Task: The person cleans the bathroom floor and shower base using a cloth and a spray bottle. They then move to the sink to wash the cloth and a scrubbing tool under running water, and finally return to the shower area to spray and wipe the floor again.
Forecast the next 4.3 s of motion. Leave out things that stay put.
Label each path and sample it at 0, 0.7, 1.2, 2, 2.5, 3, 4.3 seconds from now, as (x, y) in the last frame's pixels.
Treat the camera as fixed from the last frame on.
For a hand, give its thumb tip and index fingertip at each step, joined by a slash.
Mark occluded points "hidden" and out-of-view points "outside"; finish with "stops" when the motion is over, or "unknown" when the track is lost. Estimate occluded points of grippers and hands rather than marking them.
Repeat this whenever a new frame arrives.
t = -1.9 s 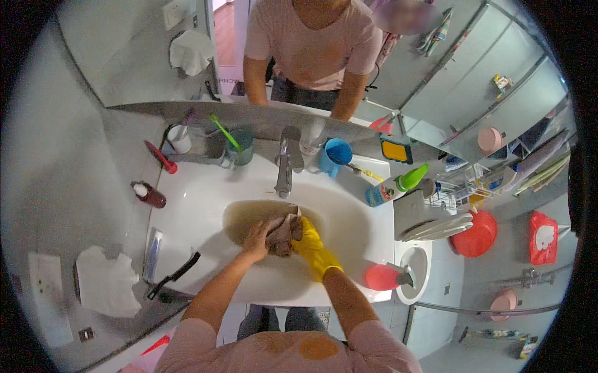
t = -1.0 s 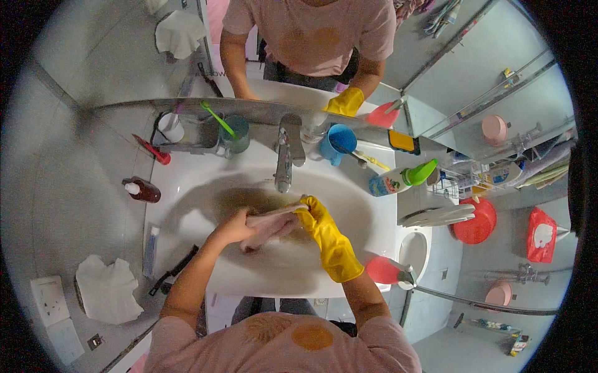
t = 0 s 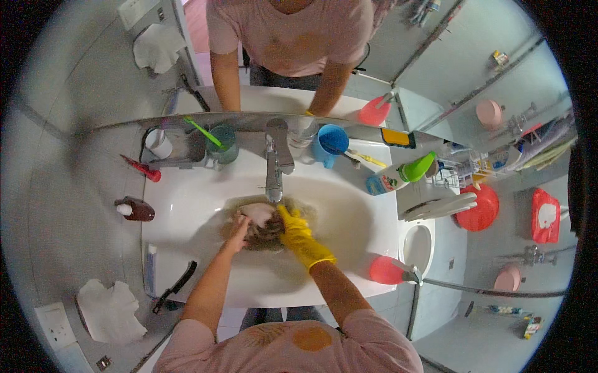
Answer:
pale pink cleaning cloth: (262, 222) (277, 230) (268, 226) (283, 213) (284, 220) (260, 222) (263, 224)
left hand: (249, 218)/(244, 215) (258, 208)/(267, 214) (258, 212)/(263, 218) (254, 226)/(251, 201) (261, 225)/(262, 219) (256, 217)/(259, 198) (271, 206)/(275, 206)
right hand: (285, 230)/(285, 209) (287, 212)/(290, 207) (277, 225)/(277, 216) (302, 221)/(308, 214) (293, 232)/(295, 216) (249, 217)/(242, 213) (268, 223)/(268, 235)

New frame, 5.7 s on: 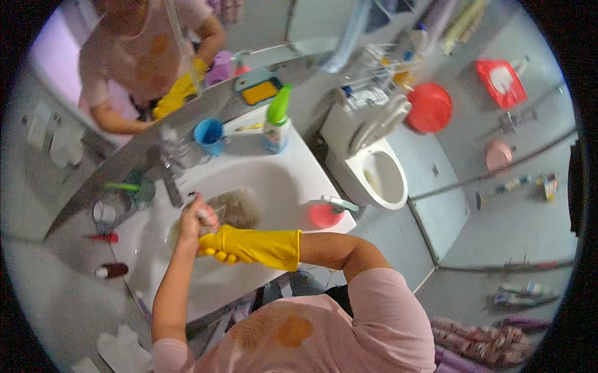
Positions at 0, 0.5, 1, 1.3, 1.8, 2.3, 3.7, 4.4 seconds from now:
pale pink cleaning cloth: (206, 222) (220, 241) (196, 276) (193, 278) (202, 294) (218, 323) hidden (450, 246)
spray bottle with green trigger head: (277, 128) (277, 128) (277, 128) (277, 128) (269, 130) (276, 146) (459, 314) (482, 283)
left hand: (194, 195)/(199, 214) (209, 225)/(211, 230) (175, 270)/(177, 269) (175, 275)/(173, 272) (185, 301)/(176, 297) (204, 321)/(196, 320) (412, 310)/(416, 297) (455, 241)/(455, 243)
right hand: (202, 243)/(203, 258) (220, 265)/(221, 256) (244, 269)/(232, 257) (305, 224)/(285, 200) (265, 127)/(266, 113) (283, 134)/(273, 109) (446, 309)/(459, 292) (476, 278)/(482, 274)

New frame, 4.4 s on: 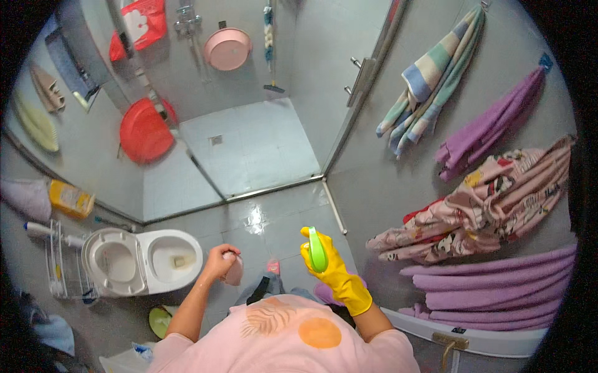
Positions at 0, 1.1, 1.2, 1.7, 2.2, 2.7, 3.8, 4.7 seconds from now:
pale pink cleaning cloth: (234, 269) (238, 224) (240, 227) (248, 232) (250, 232) (255, 234) (273, 227) (237, 204)
spray bottle with green trigger head: (317, 256) (258, 207) (256, 209) (263, 205) (292, 198) (301, 207) (324, 212) (324, 212)
left hand: (233, 256)/(238, 252) (235, 219)/(236, 218) (237, 222)/(238, 221) (244, 228)/(245, 226) (244, 228)/(242, 226) (247, 225)/(251, 227) (273, 216)/(273, 218) (231, 204)/(233, 202)
right hand: (304, 254)/(308, 235) (255, 209)/(252, 202) (253, 211)/(250, 204) (259, 206)/(259, 201) (293, 192)/(296, 188) (302, 202)/(305, 197) (274, 219)/(272, 210) (271, 211)/(269, 212)

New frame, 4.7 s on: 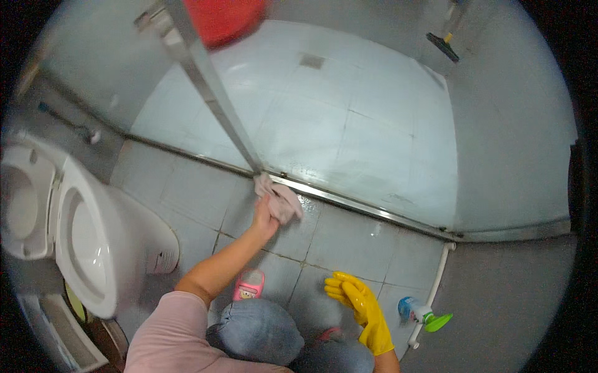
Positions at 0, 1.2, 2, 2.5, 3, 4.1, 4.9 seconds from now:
pale pink cleaning cloth: (280, 199) (281, 172) (286, 180) (409, 227) (381, 238) (378, 167) (416, 174)
left hand: (268, 191)/(276, 188) (293, 168)/(272, 165) (286, 179)/(281, 169) (400, 225)/(407, 211) (374, 247)/(377, 223) (306, 150)/(358, 145) (410, 81)/(495, 70)
right hand: (347, 283)/(337, 274) (346, 280)/(333, 277) (353, 279)/(341, 277) (377, 273)/(372, 266) (377, 260)/(408, 239) (383, 167)/(391, 165) (409, 177)/(428, 179)

